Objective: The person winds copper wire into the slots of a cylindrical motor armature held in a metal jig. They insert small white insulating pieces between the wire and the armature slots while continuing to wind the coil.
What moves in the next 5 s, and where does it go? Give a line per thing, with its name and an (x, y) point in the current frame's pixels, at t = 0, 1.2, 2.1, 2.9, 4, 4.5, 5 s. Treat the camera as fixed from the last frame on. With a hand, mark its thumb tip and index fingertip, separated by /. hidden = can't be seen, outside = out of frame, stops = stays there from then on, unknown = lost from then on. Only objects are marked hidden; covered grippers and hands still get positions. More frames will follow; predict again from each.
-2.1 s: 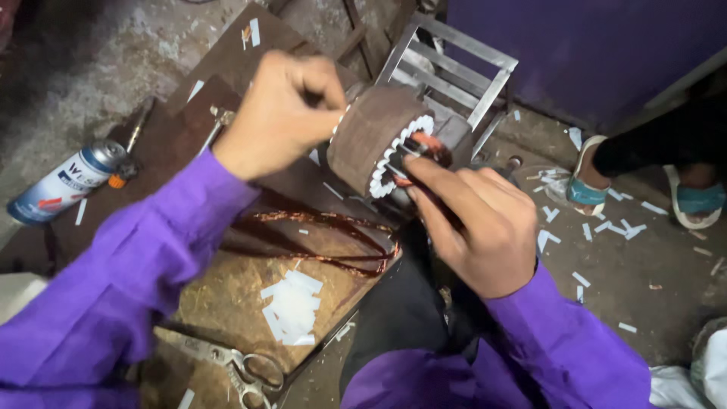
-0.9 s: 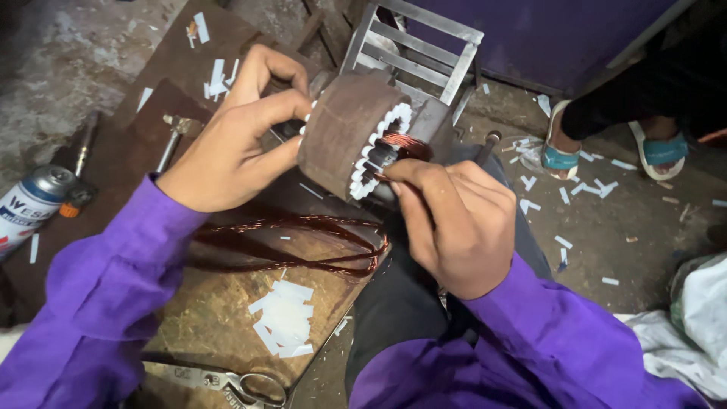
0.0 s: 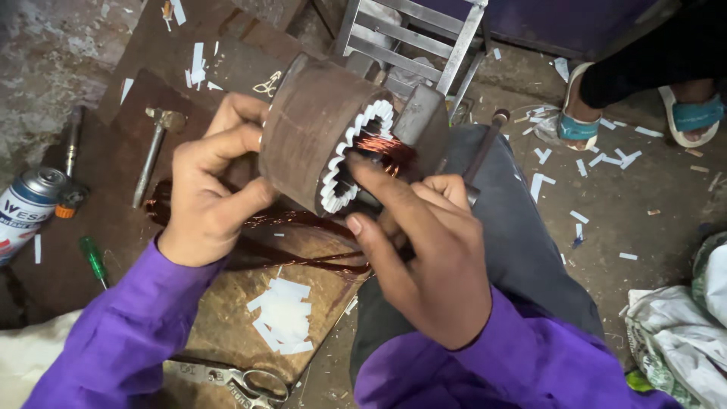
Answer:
small copper wire coil: (384, 153) (385, 159) (363, 162) (401, 172) (389, 156) (378, 167) (381, 168)
left hand: (279, 185)/(283, 151) (325, 202)/(283, 146) (303, 194)/(273, 142) (309, 153)/(317, 122) (319, 155)/(323, 132) (313, 159)/(321, 138) (310, 158)/(324, 132)
right hand: (355, 222)/(358, 163) (386, 202)/(375, 187) (374, 232)/(371, 193) (376, 184)/(385, 166) (387, 186)/(393, 179) (362, 178)/(364, 161) (385, 184)/(397, 173)

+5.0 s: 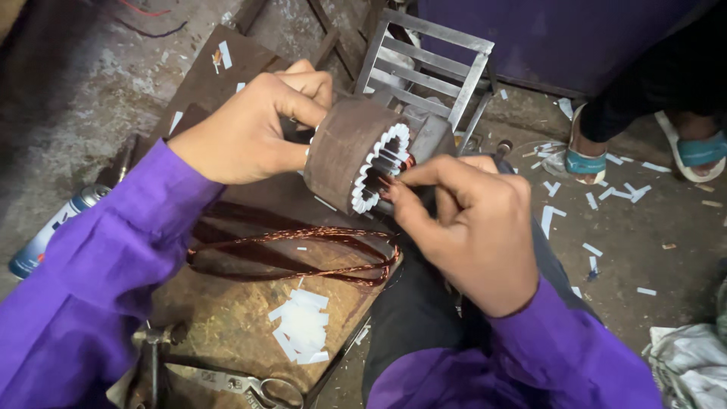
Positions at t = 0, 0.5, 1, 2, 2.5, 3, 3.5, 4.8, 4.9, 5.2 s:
small copper wire coil: (393, 177) (399, 175) (400, 184) (402, 184) (399, 190) (407, 191) (399, 186) (407, 171) stops
white insulating strip: hidden hidden hidden hidden hidden hidden hidden (413, 381) (415, 393) (432, 390)
left hand: (332, 169)/(344, 147) (327, 154)/(332, 137) (336, 160)/(325, 141) (315, 168)/(319, 148) (322, 169)/(321, 148) (339, 164)/(330, 144) (323, 179)/(310, 170) outside/(404, 385) outside/(405, 381) (433, 408)/(416, 399)
right hand: (396, 190)/(406, 181) (396, 185)/(406, 176) (395, 202)/(405, 185) (390, 194)/(404, 180) (384, 193)/(401, 181) (400, 203)/(413, 195) (381, 209)/(392, 209) (425, 380)/(420, 363) (433, 387)/(430, 373) (452, 386)/(450, 375)

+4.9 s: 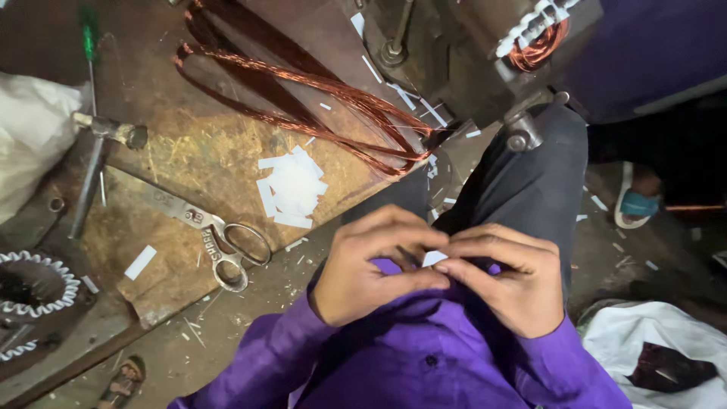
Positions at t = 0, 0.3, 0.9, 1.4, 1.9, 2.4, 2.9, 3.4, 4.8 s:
small copper wire coil: (538, 45) (538, 45) (538, 45) (538, 45) (538, 45) (538, 45) (538, 45) (538, 45) (519, 44)
white insulating strip: (434, 259) (458, 259) (574, 55) (575, 27) (580, 40) (566, 29) (532, 36) (532, 34) hidden
left hand: (440, 280)/(438, 241) (463, 270)/(453, 255) (522, 65)/outside (535, 45)/outside (518, 49)/outside (524, 61)/outside (509, 71)/outside (510, 72)/outside outside
right hand: (445, 264)/(449, 250) (468, 267)/(472, 256) (582, 75)/(608, 57) (572, 39)/(592, 22) (562, 27)/(578, 13) (553, 41)/(584, 8) (535, 48)/(550, 32) (540, 43)/(551, 36) (548, 71)/(564, 40)

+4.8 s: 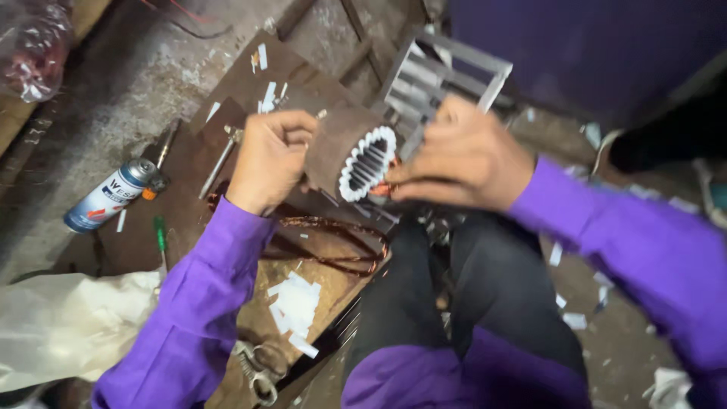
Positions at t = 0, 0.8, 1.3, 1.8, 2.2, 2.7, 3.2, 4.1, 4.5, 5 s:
small copper wire coil: (384, 182) (386, 189) (398, 182) (394, 177) (382, 165) (382, 150) (381, 139) (394, 176) (410, 191) (424, 156)
left hand: (327, 150)/(328, 144) (315, 200)/(300, 180) (389, 192)/(344, 135) (416, 195)/(345, 123) (370, 182)/(329, 130) (369, 168)/(336, 121) (359, 155)/(348, 123) (348, 181)/(341, 136) (359, 147)/(355, 134) (353, 125)/(352, 120)
right hand: (398, 200)/(397, 179) (433, 133)/(415, 128) (410, 190)/(412, 158) (416, 186)/(395, 155) (422, 161)/(403, 152) (397, 161)/(384, 140) (400, 142)/(394, 118) (407, 187)/(414, 173) (429, 199)/(423, 177) (450, 159)/(460, 137)

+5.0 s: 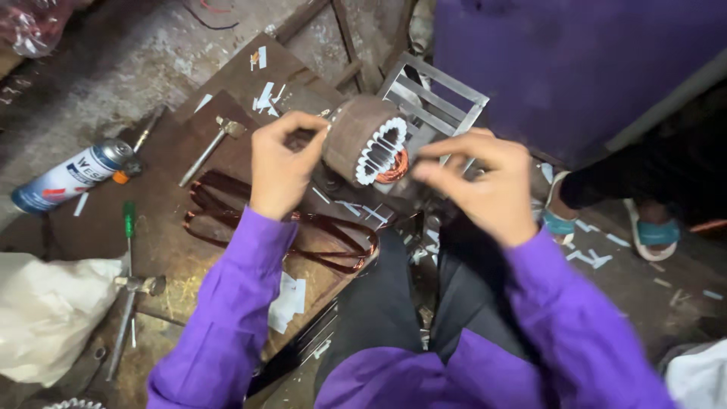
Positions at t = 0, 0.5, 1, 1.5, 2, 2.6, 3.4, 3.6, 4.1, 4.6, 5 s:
small copper wire coil: (393, 168) (376, 178) stops
thin copper wire end: (371, 232) (379, 224) (388, 216) (384, 202) (384, 195) (393, 188) (387, 202) (390, 206) (395, 191) (393, 205) (397, 205)
left hand: (328, 134)/(327, 129) (354, 136)/(352, 102) (365, 242)/(363, 215) (364, 219)/(381, 208) (366, 213)/(389, 200) (369, 207)/(396, 194) (369, 210)/(399, 196) (365, 209)/(396, 197) (368, 207)/(397, 198) (366, 206)/(396, 198) (381, 220)/(392, 205)
right hand: (419, 170)/(428, 152) (401, 157)/(437, 135) (406, 235)/(409, 228) (396, 198)/(401, 198) (381, 229)/(382, 228) (392, 200)/(399, 201) (392, 205)/(395, 207) (392, 210)/(401, 207) (392, 205)/(395, 201) (378, 237)/(382, 227) (402, 203)/(405, 201)

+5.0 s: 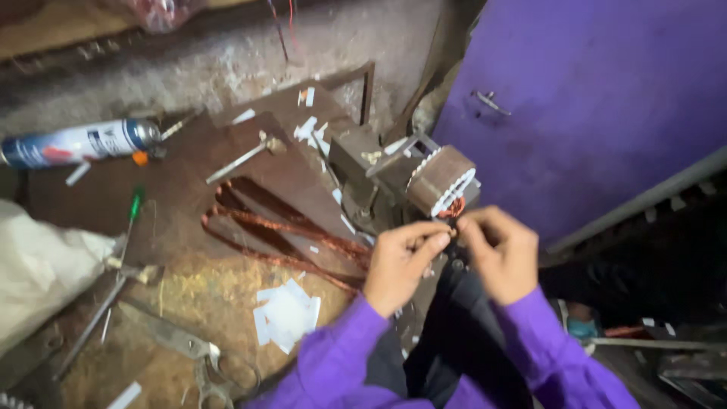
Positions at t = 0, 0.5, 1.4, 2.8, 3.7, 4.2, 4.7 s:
thin copper wire end: (452, 232) (445, 232) (442, 230) (441, 221) hidden hidden hidden
left hand: (442, 239)/(448, 231) (436, 234)/(447, 230) (435, 232)/(437, 227) (439, 245)/(434, 223) (454, 140)/(433, 124) (452, 141)/(437, 133) (453, 154)/(422, 135)
right hand: (462, 229)/(463, 229) (445, 239)/(445, 216) (464, 237)/(464, 238) (449, 225)/(454, 215) (471, 244)/(480, 240) (393, 272)/(394, 257) (504, 202)/(487, 215)

